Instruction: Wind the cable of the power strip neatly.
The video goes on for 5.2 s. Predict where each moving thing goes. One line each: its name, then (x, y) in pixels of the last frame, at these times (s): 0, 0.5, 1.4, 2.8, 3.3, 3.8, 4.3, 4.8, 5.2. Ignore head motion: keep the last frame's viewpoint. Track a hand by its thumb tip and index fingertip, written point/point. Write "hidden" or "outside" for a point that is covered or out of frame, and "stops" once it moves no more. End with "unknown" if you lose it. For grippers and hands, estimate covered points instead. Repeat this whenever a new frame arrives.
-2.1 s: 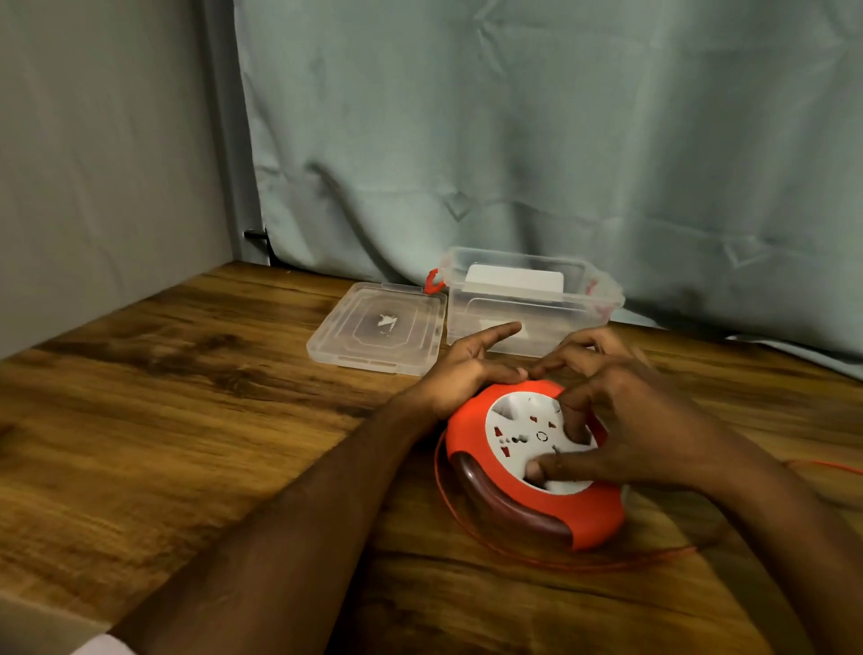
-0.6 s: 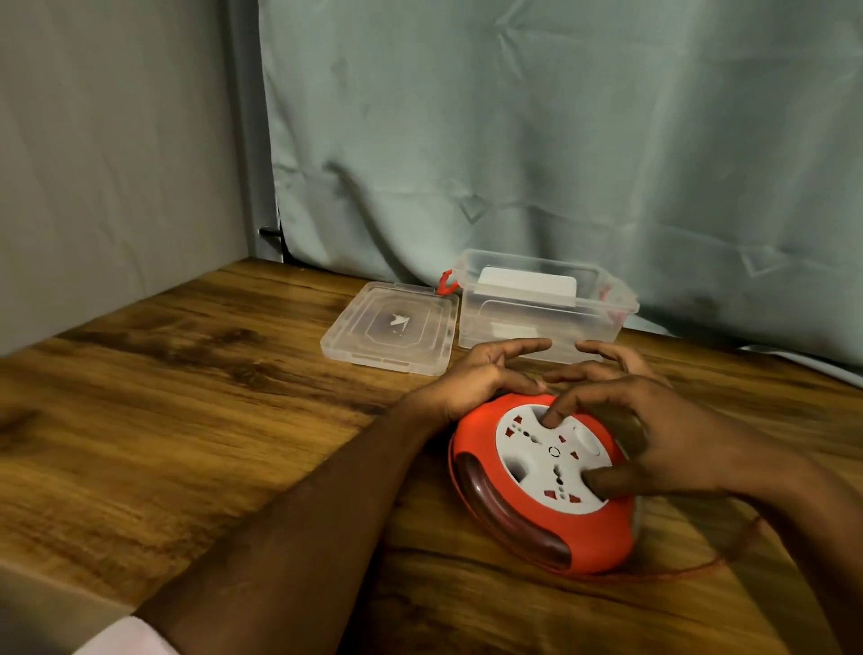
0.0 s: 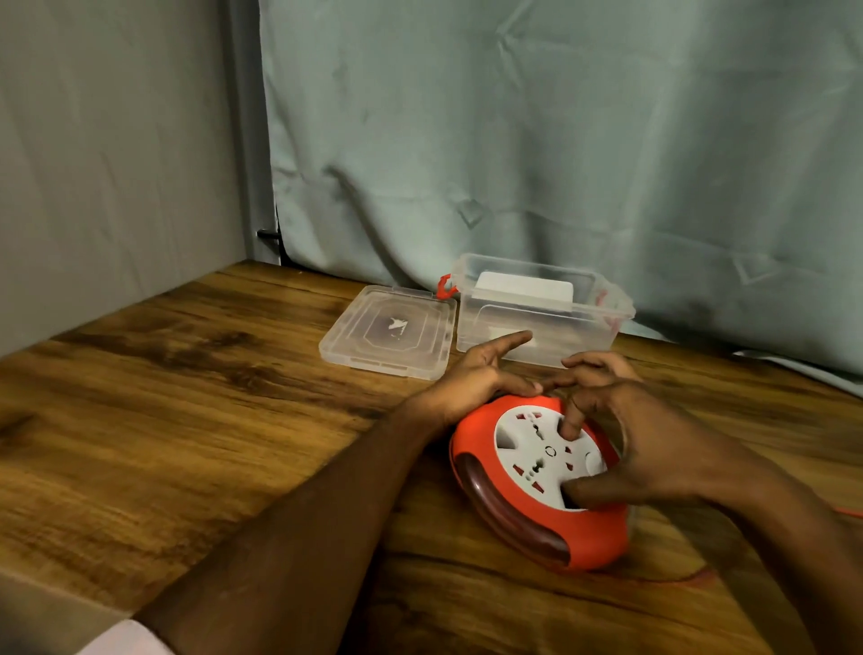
orange and white round extension cord reel: (542, 475) (550, 455) (538, 425) (540, 439) (541, 435) (544, 441) (541, 455) (540, 453) (537, 442)
left hand: (538, 391)/(536, 334) (537, 377)/(538, 363) (501, 363)/(523, 352) (504, 371)/(526, 361) (501, 369)/(520, 359) (505, 370)/(524, 361) (513, 380)/(531, 367) (513, 379)/(530, 365) (506, 372)/(524, 362)
right hand: (567, 499)/(571, 447) (563, 476)/(564, 428) (514, 419)/(576, 398) (560, 453)/(566, 411) (521, 426)/(581, 437) (566, 436)/(531, 390) (574, 469)/(540, 407) (555, 474)/(570, 438) (542, 458)/(581, 440)

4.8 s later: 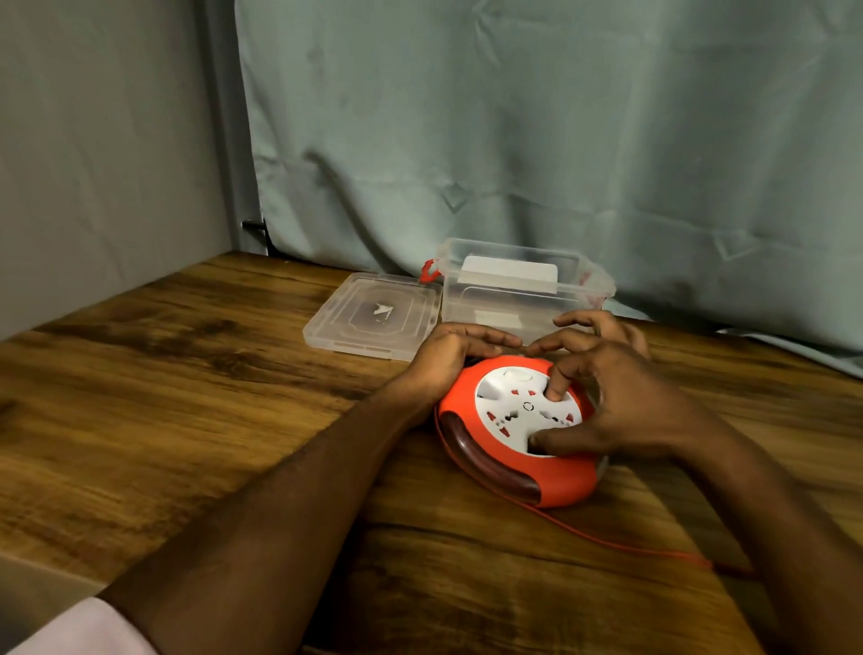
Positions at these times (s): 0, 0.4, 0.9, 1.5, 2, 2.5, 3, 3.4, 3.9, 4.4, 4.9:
orange and white round extension cord reel: (522, 428) (519, 418) (523, 410) (523, 403) (522, 422) (519, 418) (519, 408) (524, 420) (519, 417) (518, 411) (516, 406)
left hand: (496, 358)/(513, 344) (489, 351)/(506, 341) (499, 345)/(505, 338) (488, 344)/(501, 336) (501, 352)/(509, 339) (496, 351)/(503, 339) (488, 348)/(500, 339) (497, 351)/(506, 341) (493, 350)/(502, 338) (490, 347)/(495, 333) (482, 343)/(488, 330)
right hand: (534, 445)/(550, 412) (521, 430)/(560, 413) (526, 419)/(553, 402) (513, 377)/(543, 378) (550, 432)/(525, 383) (513, 430)/(556, 410) (500, 387)/(554, 408) (547, 426)/(519, 369) (529, 426)/(531, 378) (509, 420)/(554, 408) (491, 382)/(544, 402)

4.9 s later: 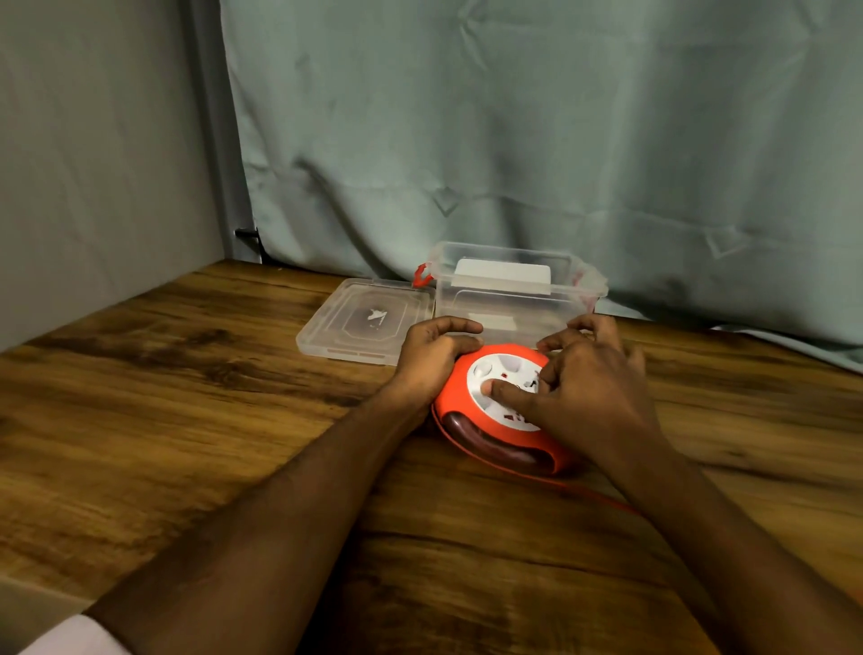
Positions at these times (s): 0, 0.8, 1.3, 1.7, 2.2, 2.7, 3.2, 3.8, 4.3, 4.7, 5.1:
orange and white round extension cord reel: (510, 409) (513, 417) (512, 419) (516, 398) (518, 414) (518, 403) (519, 402) (527, 415) (524, 409) stops
left hand: (475, 347)/(480, 333) (482, 351)/(493, 338) (485, 352)/(494, 340) (474, 338)/(484, 332) (496, 348)/(500, 362) (486, 343)/(495, 354) (486, 340)/(495, 351) (510, 331)/(501, 349) (488, 349)/(499, 352) stops
right hand: (484, 386)/(538, 404) (537, 430)/(518, 349) (510, 433)/(533, 359) (507, 413)/(540, 358) (516, 431)/(542, 372) (484, 387)/(550, 401) (541, 406)/(536, 365) (556, 400)/(546, 370) (518, 423)/(526, 363) (497, 394)/(555, 397) (504, 380)/(527, 379)

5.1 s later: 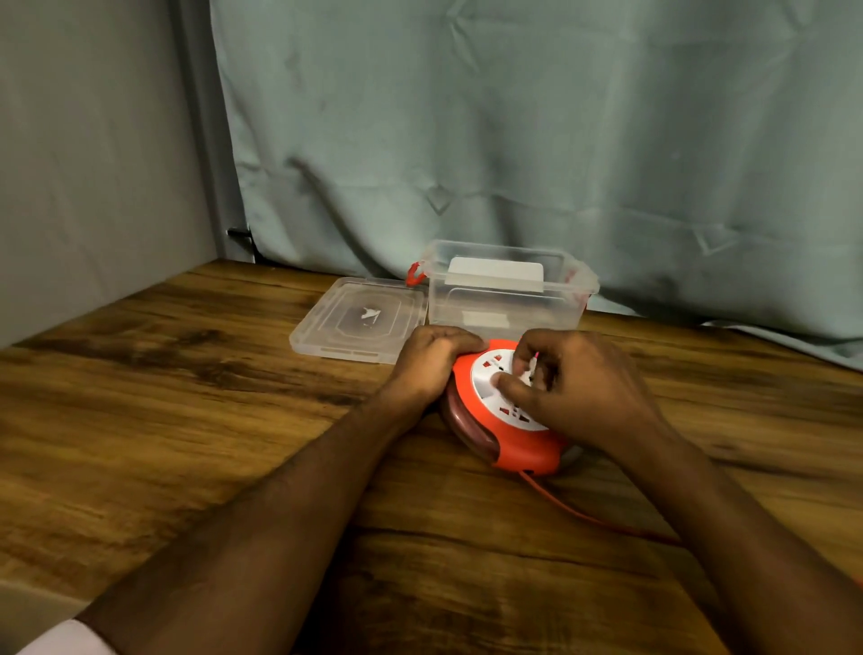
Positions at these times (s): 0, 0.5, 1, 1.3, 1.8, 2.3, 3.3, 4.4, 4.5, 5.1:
right hand: (496, 377)/(519, 375) (535, 422)/(535, 339) (497, 409)/(537, 360) (490, 388)/(540, 393) (549, 422)/(510, 307) (517, 434)/(527, 361) (552, 427)/(519, 347) (493, 407)/(547, 402) (498, 401)/(543, 393) (553, 418)/(497, 320)

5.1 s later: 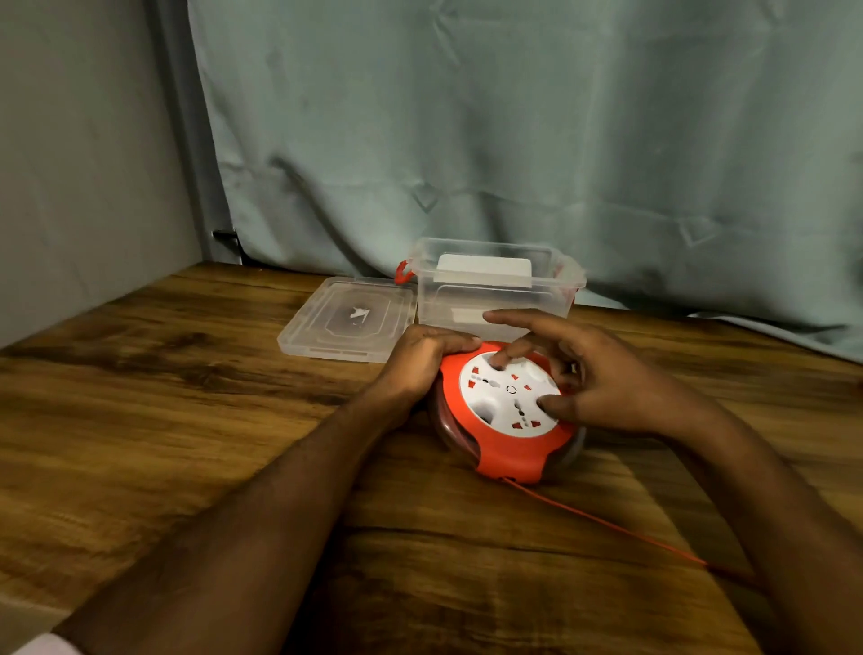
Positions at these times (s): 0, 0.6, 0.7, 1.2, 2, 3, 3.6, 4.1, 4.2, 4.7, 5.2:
right hand: (542, 411)/(484, 316) (522, 425)/(505, 329) (519, 425)/(512, 334) (484, 410)/(519, 371) (537, 416)/(500, 286) (501, 399)/(512, 376) (537, 421)/(492, 293) (487, 422)/(530, 397) (486, 418)/(526, 393) (545, 413)/(483, 312) (516, 438)/(491, 331)

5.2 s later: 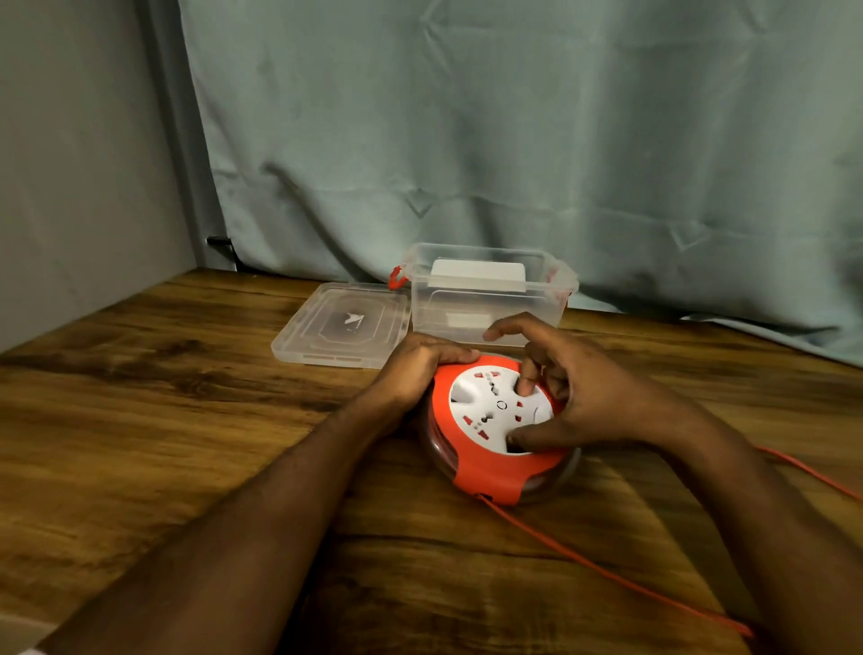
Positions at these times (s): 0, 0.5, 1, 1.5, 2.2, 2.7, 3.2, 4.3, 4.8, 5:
right hand: (509, 442)/(484, 335) (471, 416)/(500, 390) (535, 423)/(475, 351) (512, 434)/(491, 310) (482, 409)/(485, 355) (530, 426)/(490, 315) (503, 440)/(510, 352) (539, 422)/(472, 322) (510, 446)/(493, 332) (495, 447)/(502, 379)

